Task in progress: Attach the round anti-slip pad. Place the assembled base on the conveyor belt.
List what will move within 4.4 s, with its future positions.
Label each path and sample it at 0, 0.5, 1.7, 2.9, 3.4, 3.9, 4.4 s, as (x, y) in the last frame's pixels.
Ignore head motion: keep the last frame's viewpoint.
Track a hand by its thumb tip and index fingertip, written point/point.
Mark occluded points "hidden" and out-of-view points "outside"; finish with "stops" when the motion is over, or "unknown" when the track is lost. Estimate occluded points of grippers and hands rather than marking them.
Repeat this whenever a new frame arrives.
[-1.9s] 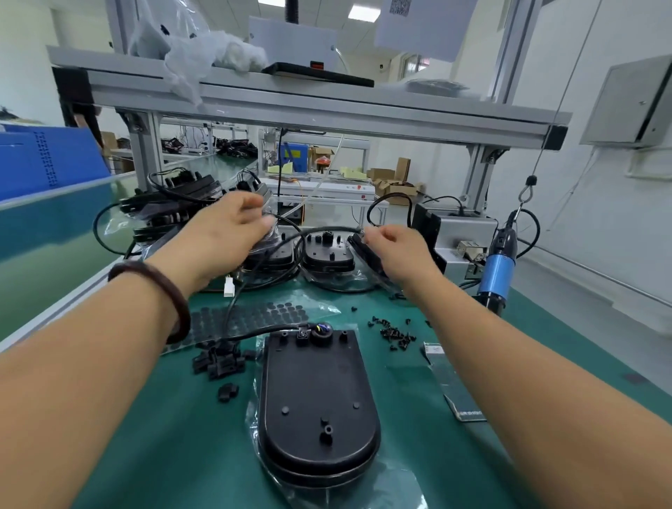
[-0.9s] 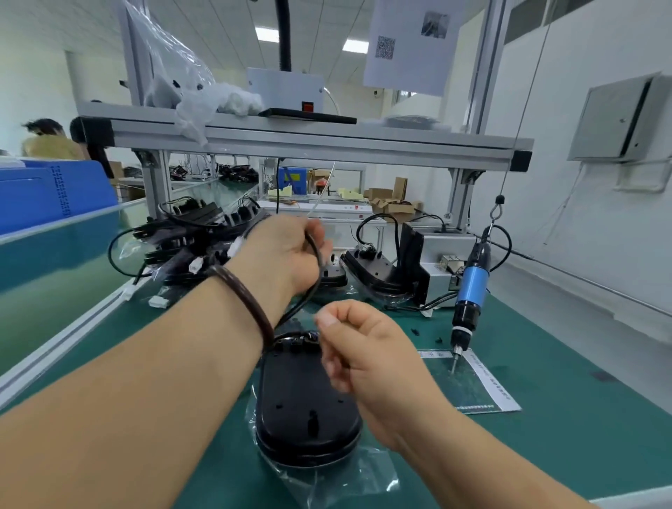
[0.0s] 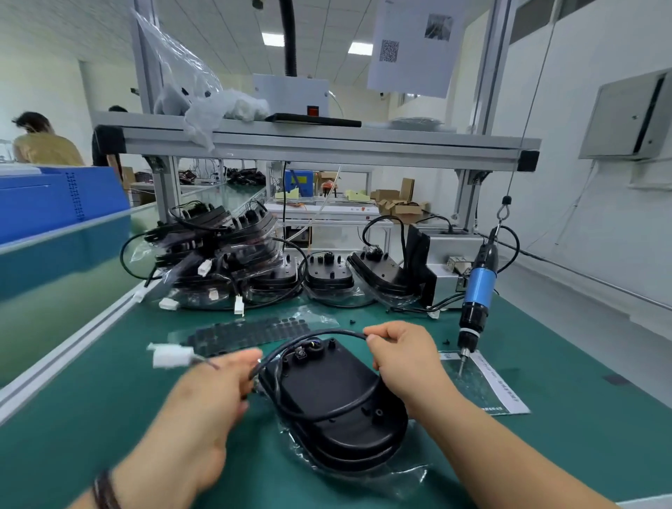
black oval base with cable: (336, 404) (337, 388) outside hidden hidden hidden hidden
black oval base with cable: (329, 275) (329, 275) (329, 275) (329, 275) (328, 275) (328, 275) (333, 256)
left hand: (245, 368)/(263, 352) (287, 384)/(286, 358) outside unknown
right hand: (372, 336)/(359, 333) (372, 357)/(359, 340) outside (183, 230)/(179, 247) (345, 266)/(343, 269) (344, 267)/(352, 275) (345, 275)/(340, 278)

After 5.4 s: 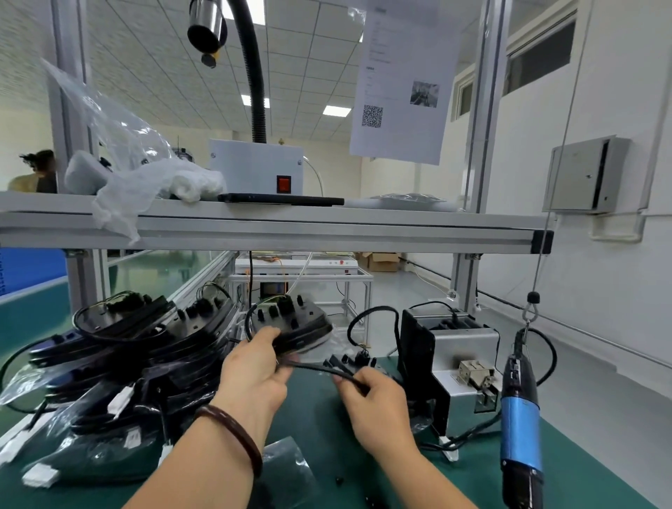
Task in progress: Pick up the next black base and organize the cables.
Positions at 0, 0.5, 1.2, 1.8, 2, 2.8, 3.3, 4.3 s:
black oval base with cable: (291, 324) (265, 300) (260, 306) (266, 480) outside outside outside outside
left hand: (281, 329)/(277, 330) (250, 305)/(251, 308) (251, 311)/(249, 313) (247, 490)/(255, 442) outside/(277, 493) outside outside outside/(218, 422)
right hand: (333, 372)/(344, 396) (338, 366)/(334, 398) (348, 297)/(339, 296) (345, 354)/(334, 353) (361, 385)/(350, 392) (350, 436)/(333, 439) (356, 455)/(334, 440) (310, 457)/(292, 464)

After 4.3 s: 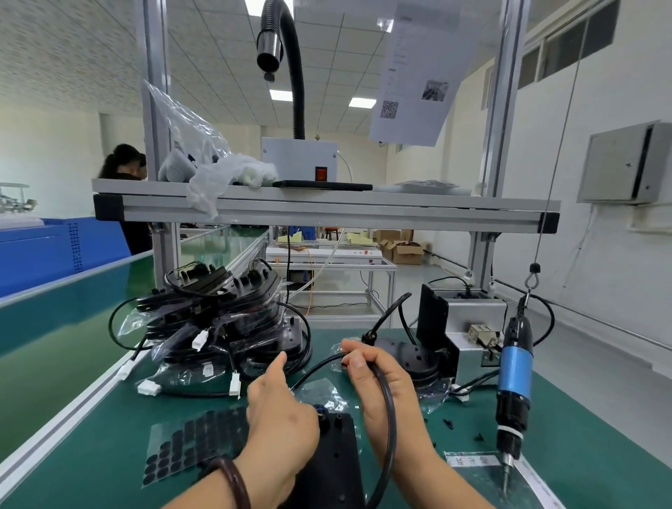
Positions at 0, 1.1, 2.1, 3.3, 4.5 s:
left hand: (289, 406)/(280, 345) (255, 276)/(271, 281) (275, 286)/(290, 243) (346, 325)/(354, 297) (309, 400)/(306, 404)
right hand: (349, 357)/(337, 363) (350, 266)/(339, 274) (348, 297)/(342, 320) (422, 286)/(423, 308) (308, 426)/(306, 414)

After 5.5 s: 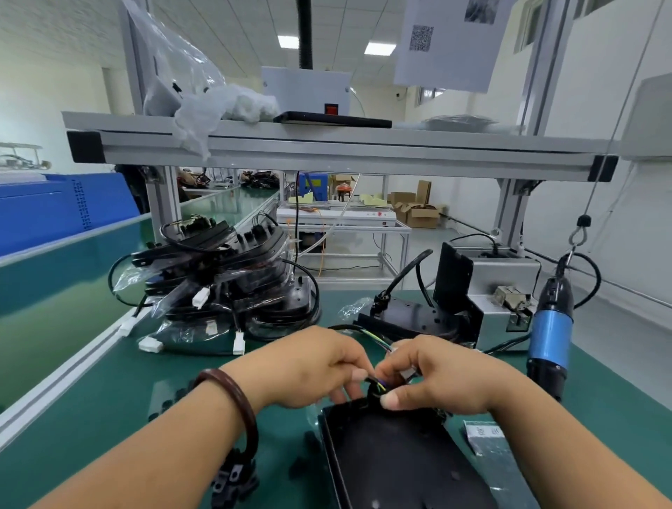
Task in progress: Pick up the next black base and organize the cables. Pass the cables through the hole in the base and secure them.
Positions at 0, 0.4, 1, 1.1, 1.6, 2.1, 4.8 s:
black oval base with cable: (399, 467) (390, 460) (367, 454) (354, 460) (338, 478) stops
left hand: (365, 368)/(379, 381) (370, 368)/(379, 377) (349, 371)/(358, 378) (336, 379)/(336, 382) (308, 419)/(316, 413) (305, 415)/(299, 397) (295, 401)/(305, 400)
right hand: (374, 402)/(374, 386) (379, 398)/(375, 390) (359, 393)/(349, 382) (348, 396)/(340, 385) (358, 357)/(354, 339) (297, 354)/(300, 364) (243, 346)/(240, 334)

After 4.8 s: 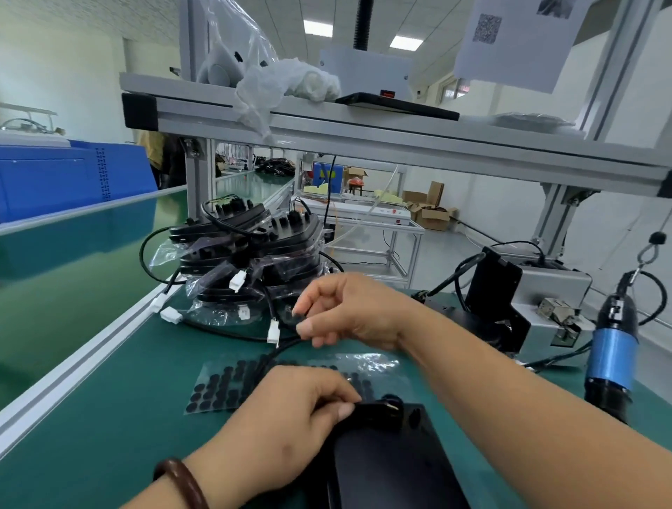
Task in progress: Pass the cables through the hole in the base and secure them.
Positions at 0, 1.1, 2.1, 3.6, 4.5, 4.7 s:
small black cable clamp: hidden (366, 370) (376, 394) (371, 412) (374, 418) (374, 416)
left hand: (351, 402)/(363, 403) (356, 368)/(358, 378) (364, 409)/(370, 410) (382, 433)/(375, 402) (380, 442)/(378, 406) (382, 432)/(375, 396)
right hand: (298, 339)/(298, 325) (373, 377)/(369, 363) (364, 376)/(371, 386) (365, 401)/(371, 403) (490, 393)/(491, 394) (485, 380)/(491, 393)

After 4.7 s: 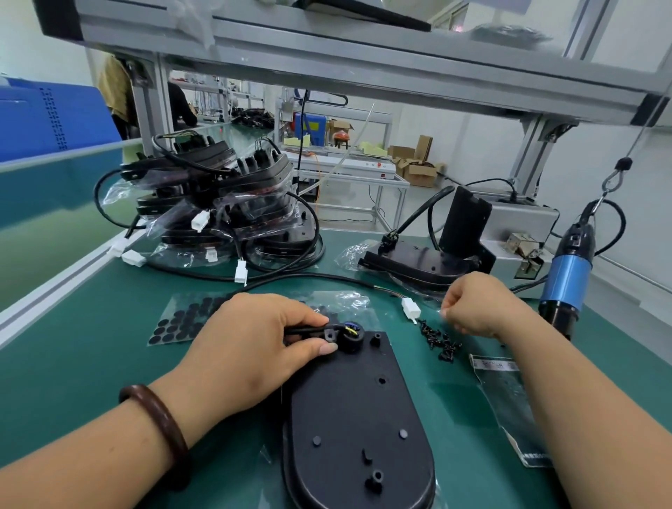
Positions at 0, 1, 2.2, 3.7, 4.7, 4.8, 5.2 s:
small black cable clamp: (330, 335) hidden hidden (308, 341) (312, 337) (312, 337) hidden
left hand: (336, 348)/(332, 318) (330, 327)/(328, 323) (320, 324)/(324, 325) (308, 325)/(319, 310) (330, 363)/(334, 326) (330, 364)/(328, 315) (344, 346)/(349, 319)
right hand: (446, 307)/(450, 318) (325, 320)/(329, 325) (328, 321)/(335, 327) (340, 333)/(339, 339) (349, 330)/(355, 341) (347, 334)/(357, 345) (354, 349)/(347, 355)

